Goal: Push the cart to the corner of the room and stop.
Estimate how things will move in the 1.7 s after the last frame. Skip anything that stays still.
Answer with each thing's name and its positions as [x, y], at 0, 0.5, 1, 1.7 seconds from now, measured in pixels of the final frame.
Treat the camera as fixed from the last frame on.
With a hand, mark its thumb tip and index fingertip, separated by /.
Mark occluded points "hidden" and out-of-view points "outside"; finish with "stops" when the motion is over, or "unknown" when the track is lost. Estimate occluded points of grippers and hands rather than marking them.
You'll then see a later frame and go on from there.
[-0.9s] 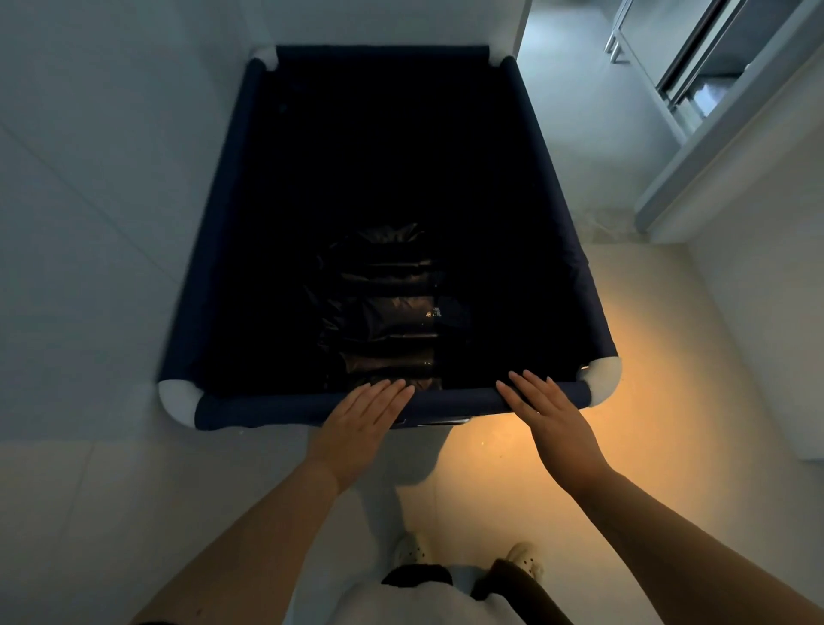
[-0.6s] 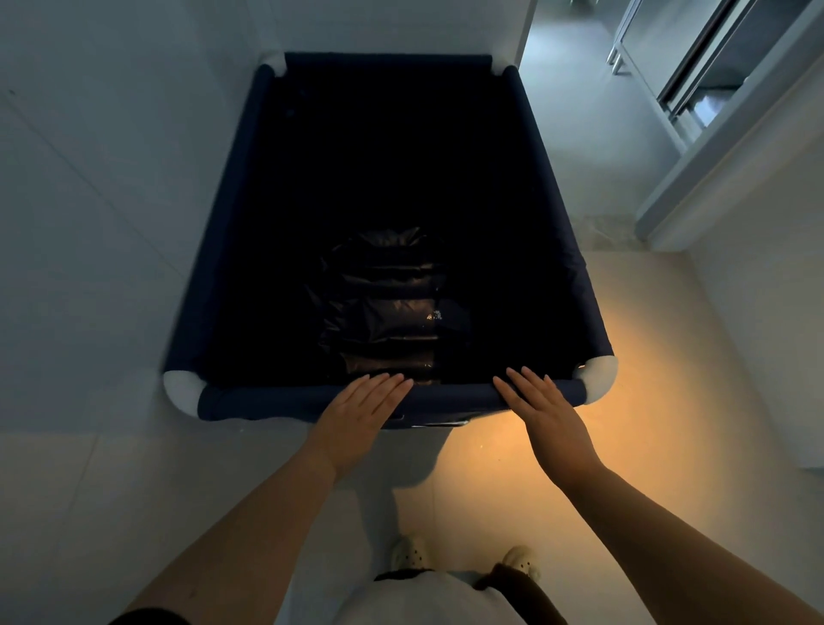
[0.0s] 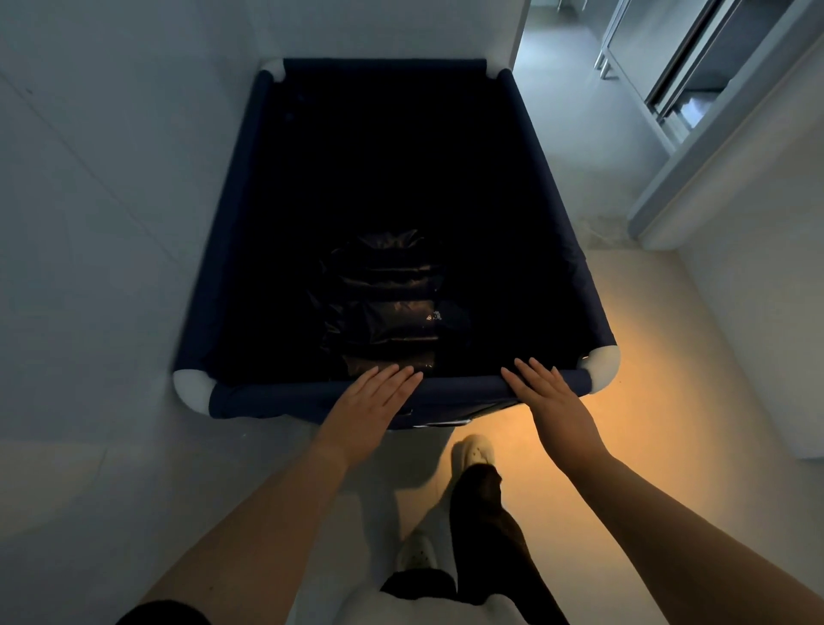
navy fabric laundry cart: [393, 235] [381, 231] [387, 231] [411, 234]
left hand: [373, 416]/[411, 372] [377, 413]/[409, 372] [382, 410]/[410, 368] [410, 388]/[411, 341]
right hand: [538, 407]/[507, 363] [534, 406]/[507, 363] [537, 407]/[506, 362] [515, 379]/[512, 340]

